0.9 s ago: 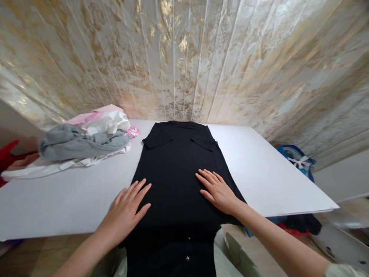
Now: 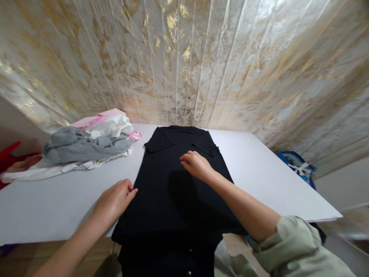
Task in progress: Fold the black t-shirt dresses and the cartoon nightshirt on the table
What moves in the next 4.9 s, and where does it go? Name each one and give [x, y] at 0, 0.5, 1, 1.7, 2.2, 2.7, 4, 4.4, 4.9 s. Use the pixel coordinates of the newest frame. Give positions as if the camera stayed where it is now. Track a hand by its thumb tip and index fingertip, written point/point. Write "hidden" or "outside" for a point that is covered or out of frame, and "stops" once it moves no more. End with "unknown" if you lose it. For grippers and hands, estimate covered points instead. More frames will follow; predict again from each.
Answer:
black t-shirt dress: [176, 175] [175, 169] [172, 176] [186, 171] [186, 170] [183, 167] [185, 162] [182, 159] [185, 159]
left hand: [135, 189]/[130, 193] [134, 188]/[133, 189] [145, 186]/[145, 183] [179, 195]/[181, 182] [181, 199]/[182, 185] [178, 169]/[176, 157] stops
right hand: [182, 162]/[179, 161] [143, 144]/[148, 139] [151, 140]/[153, 141] [177, 140]/[177, 140] [178, 140]/[179, 138] [169, 133]/[168, 133] [173, 125]/[172, 124] [173, 122]/[172, 124] [171, 124]/[171, 126]

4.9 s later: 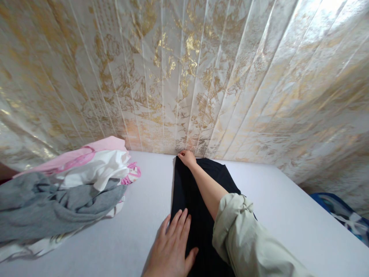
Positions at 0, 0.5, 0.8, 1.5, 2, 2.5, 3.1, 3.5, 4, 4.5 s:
black t-shirt dress: [199, 215] [200, 214] [199, 216] [199, 215] [200, 216] [202, 221] [196, 213] [192, 211] stops
left hand: [192, 247]/[192, 218] [192, 248]/[192, 217] [190, 247]/[191, 218] [190, 247]/[192, 217] [190, 246]/[193, 216] [188, 239]/[191, 220] [182, 162]/[181, 161] [173, 161]/[176, 161] [178, 157]/[176, 157] [176, 158]/[174, 158]
right hand: [179, 155]/[179, 156] [181, 153]/[179, 154] [179, 160]/[177, 157] [179, 157]/[178, 157] [182, 160]/[180, 153] [181, 176]/[182, 166] [192, 168]/[191, 162] [184, 163]/[185, 161] [180, 162]/[177, 159] [180, 162]/[175, 159]

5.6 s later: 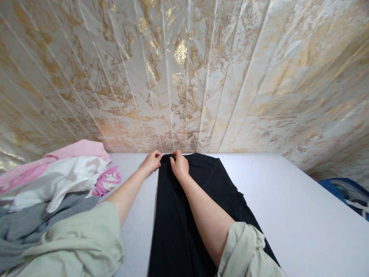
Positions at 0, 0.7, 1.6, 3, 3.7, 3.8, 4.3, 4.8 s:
black t-shirt dress: [184, 214] [184, 214] [187, 222] [216, 245] [218, 237] [217, 238] [216, 237] [218, 233]
left hand: [162, 156]/[163, 157] [160, 153]/[160, 156] [163, 180]/[168, 175] [220, 184]/[226, 184] [225, 181]/[222, 169] [226, 181]/[222, 170] [227, 181]/[222, 170] [231, 170]/[223, 167]
right hand: [172, 159]/[173, 155] [176, 159]/[175, 159] [174, 160]/[169, 161] [245, 200]/[245, 196] [250, 191]/[249, 196] [247, 194]/[248, 197] [244, 199]/[246, 199] [236, 191]/[240, 191]

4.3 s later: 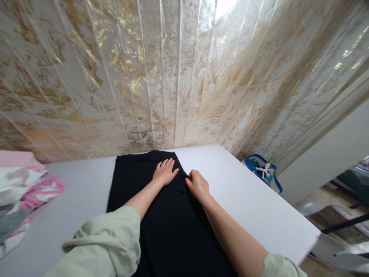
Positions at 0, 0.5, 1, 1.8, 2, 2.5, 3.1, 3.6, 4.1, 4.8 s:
black t-shirt dress: [168, 214] [170, 210] [159, 209] [141, 214] [140, 215] [139, 215] [135, 227] [138, 225] [135, 232] [135, 248]
left hand: [178, 169]/[175, 162] [181, 160]/[176, 159] [172, 158]/[169, 157] [152, 162]/[151, 158] [151, 164]/[150, 160] [134, 163]/[140, 160] [129, 196]/[135, 190] [131, 198]/[142, 188] stops
right hand: [188, 179]/[189, 179] [181, 174]/[183, 173] [172, 177]/[172, 175] [146, 188]/[146, 185] [148, 188]/[146, 185] [150, 188]/[148, 184] [141, 196]/[139, 194] [155, 198]/[152, 198] [174, 263]/[171, 253] outside

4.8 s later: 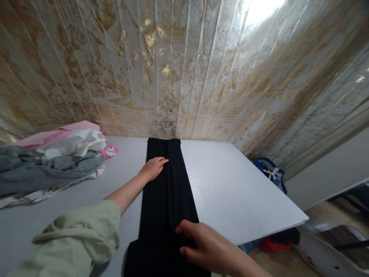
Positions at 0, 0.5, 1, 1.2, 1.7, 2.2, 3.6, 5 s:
black t-shirt dress: [167, 189] [167, 193] [166, 202] stops
left hand: [162, 165]/[169, 160] [147, 244]/[147, 234] outside [153, 236]/[157, 232] [137, 221]/[142, 214] [147, 276]/outside [143, 273]/[145, 268] outside
right hand: [186, 253]/[177, 239] [190, 256]/[182, 255] [187, 251]/[179, 247] [192, 222]/[186, 215] [200, 219]/[196, 218] [203, 239]/[203, 243] [204, 244]/[201, 246] outside

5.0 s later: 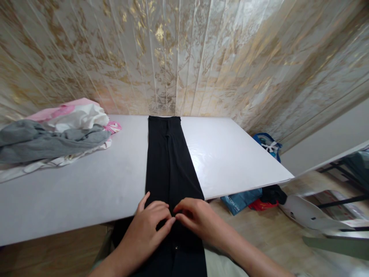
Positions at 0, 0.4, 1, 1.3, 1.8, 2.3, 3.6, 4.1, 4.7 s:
black t-shirt dress: [170, 160] [169, 160] [169, 160] [169, 158] [169, 158] [168, 156] [168, 149] [167, 152] [167, 153]
left hand: [173, 218]/[171, 226] [146, 194]/[144, 195] [161, 170]/[163, 161] [170, 186]/[173, 171] [173, 171]/[174, 162] [165, 144]/[159, 136] [159, 124]/[156, 119] [160, 124]/[157, 120] [159, 121]/[157, 117]
right hand: [180, 214]/[174, 213] [200, 188]/[197, 183] [183, 170]/[178, 162] [194, 175]/[193, 163] [180, 152]/[177, 143] [180, 139]/[181, 134] [169, 128]/[171, 122] [166, 123]/[168, 119] [166, 126]/[168, 121]

